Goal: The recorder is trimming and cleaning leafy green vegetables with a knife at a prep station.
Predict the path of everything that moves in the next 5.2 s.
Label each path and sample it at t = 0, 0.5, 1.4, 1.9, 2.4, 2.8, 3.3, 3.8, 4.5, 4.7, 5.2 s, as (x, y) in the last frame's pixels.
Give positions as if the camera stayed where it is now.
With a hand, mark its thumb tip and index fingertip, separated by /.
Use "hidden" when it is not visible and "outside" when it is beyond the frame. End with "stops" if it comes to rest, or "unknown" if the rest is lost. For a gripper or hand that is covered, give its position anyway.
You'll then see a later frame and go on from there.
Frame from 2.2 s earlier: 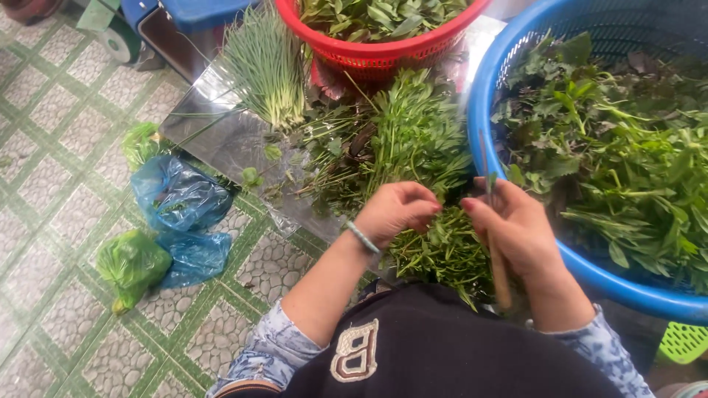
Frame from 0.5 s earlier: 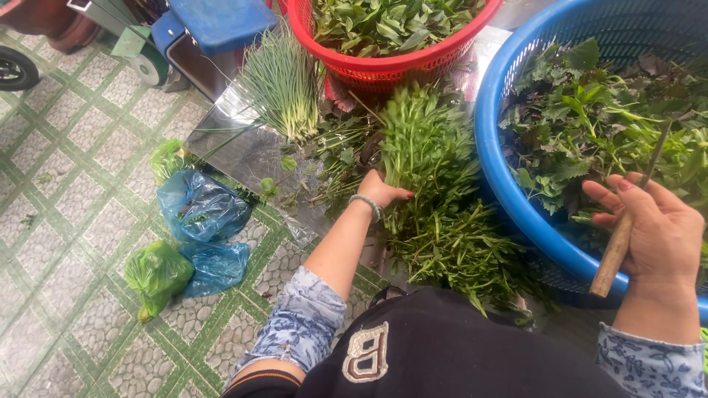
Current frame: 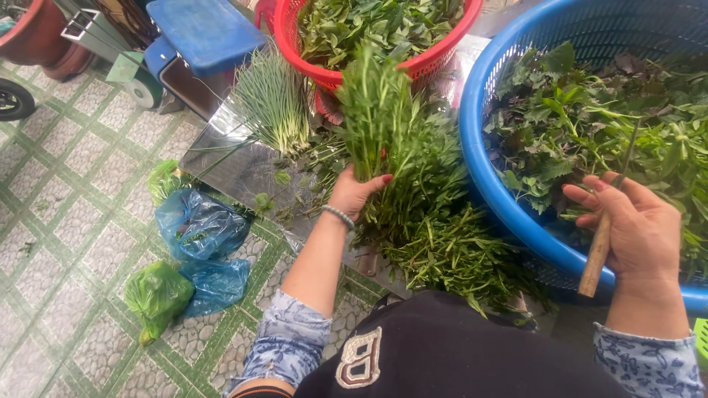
wooden-handled knife: (610, 210) (472, 208) (456, 191) (465, 219) (541, 161) (473, 237) (570, 173) (495, 206) (556, 195) (526, 203) (469, 218)
bunch of long-stemmed leafy greens: (374, 116) (375, 116) (368, 99) (396, 98) (390, 98) (379, 101) (392, 99) (445, 127) (440, 132) (496, 161) (524, 190)
left hand: (389, 179)/(379, 162) (392, 186)/(390, 163) (375, 185)/(371, 159) (400, 184)/(398, 160) (411, 160)/(410, 143) (416, 151)/(417, 147) (418, 166)/(411, 148) (422, 208)/(426, 184) (430, 209)/(431, 188) (421, 238)/(431, 220) (397, 183)/(404, 185)
right hand: (601, 185)/(602, 173) (465, 179)/(447, 189) (473, 160)/(425, 170) (436, 194)/(423, 165) (563, 127)/(541, 130) (483, 212)/(448, 224) (588, 140)/(543, 151) (484, 195)/(464, 162) (578, 175)/(516, 160) (498, 218)/(474, 207) (456, 200)/(451, 180)

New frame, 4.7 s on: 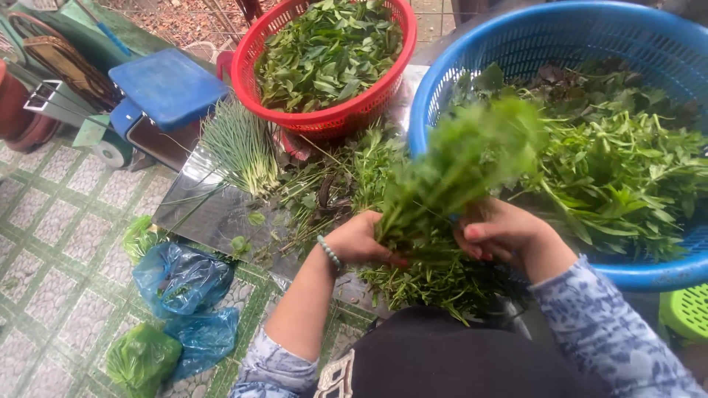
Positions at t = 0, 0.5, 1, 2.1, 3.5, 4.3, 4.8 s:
wooden-handled knife: (492, 210) (446, 232) hidden (461, 234) (555, 139) (461, 246) (597, 173)
bunch of long-stemmed leafy greens: (454, 177) (489, 199) (468, 144) (459, 169) (594, 102) (625, 119) (625, 119)
left hand: (403, 257)/(411, 238) (376, 208)/(384, 208) (391, 205)/(392, 194) (394, 239)/(397, 234) (444, 266)/(438, 251) (435, 233)/(436, 227) (429, 286)/(415, 212)
right hand: (468, 228)/(449, 220) (432, 216)/(425, 198) (430, 182)/(422, 174) (424, 203)/(431, 213) (563, 108)/(550, 140) (444, 232)/(438, 209) (628, 128)/(596, 158)

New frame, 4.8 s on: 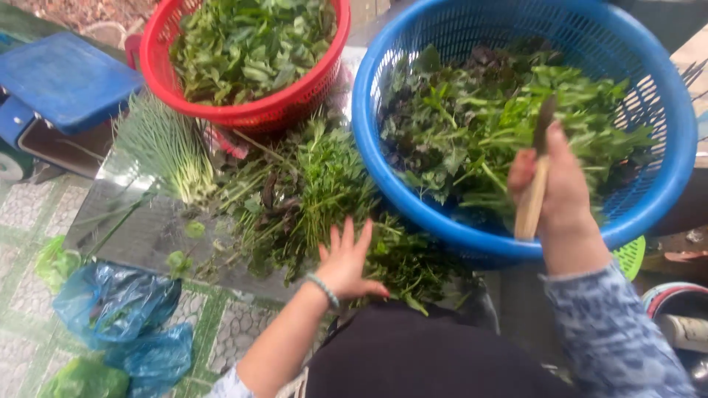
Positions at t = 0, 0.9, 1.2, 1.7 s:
wooden-handled knife: (537, 168) (601, 52) (596, 88) (553, 169)
left hand: (386, 289)/(368, 215) (326, 252)/(305, 233) (351, 261)/(303, 232) (333, 220)/(327, 222)
right hand: (563, 124)/(536, 153) (561, 61)/(581, 46) (552, 89)/(577, 74) (519, 151)/(536, 137)

